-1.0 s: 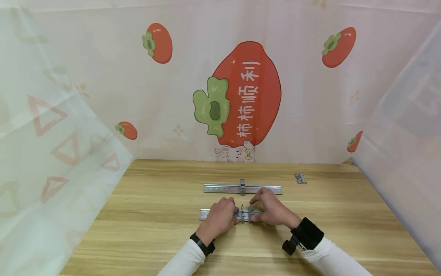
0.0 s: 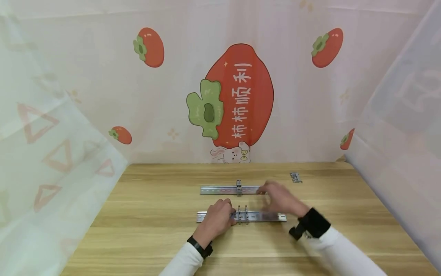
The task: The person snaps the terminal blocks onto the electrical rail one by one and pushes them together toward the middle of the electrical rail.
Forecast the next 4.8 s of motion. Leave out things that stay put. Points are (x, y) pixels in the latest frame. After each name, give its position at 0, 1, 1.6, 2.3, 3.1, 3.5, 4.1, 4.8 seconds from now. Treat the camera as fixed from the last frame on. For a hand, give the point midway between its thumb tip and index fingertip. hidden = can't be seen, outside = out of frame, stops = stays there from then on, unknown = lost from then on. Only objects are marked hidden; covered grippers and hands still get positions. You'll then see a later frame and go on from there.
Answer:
gray terminal block: (296, 177) (292, 174) (292, 174) (282, 176) (261, 192) (260, 198) (258, 198) (256, 209)
right hand: (257, 202) (293, 179) (293, 179) (278, 178) (258, 192) (255, 198) (256, 198) (252, 209)

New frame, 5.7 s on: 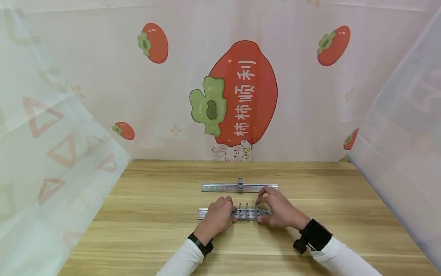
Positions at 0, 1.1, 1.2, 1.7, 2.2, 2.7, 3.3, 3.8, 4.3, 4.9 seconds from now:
gray terminal block: (257, 212) (251, 212) (246, 212) stops
left hand: (233, 217) (236, 217) (236, 218) (235, 218) (231, 196) (234, 191) (233, 191) (234, 186) (236, 184) (225, 200)
right hand: (254, 214) (249, 217) (245, 216) (243, 216) (250, 195) (241, 190) (242, 190) (241, 185) (239, 185) (251, 201)

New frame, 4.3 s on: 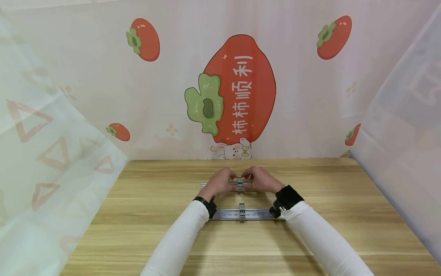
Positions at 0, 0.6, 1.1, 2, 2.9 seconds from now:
gray terminal block: (242, 212) (242, 212) (242, 208) (242, 204) (242, 203)
gray terminal block: (244, 212) (244, 212) (244, 208) (244, 204) (244, 203)
gray terminal block: (240, 212) (240, 212) (240, 208) (240, 204) (240, 203)
slotted silver metal rail: (242, 215) (242, 215) (242, 211) (242, 206) (242, 206)
left hand: (235, 184) (224, 200) (227, 214) (236, 207) (236, 204)
right hand: (239, 185) (251, 201) (256, 212) (243, 207) (240, 205)

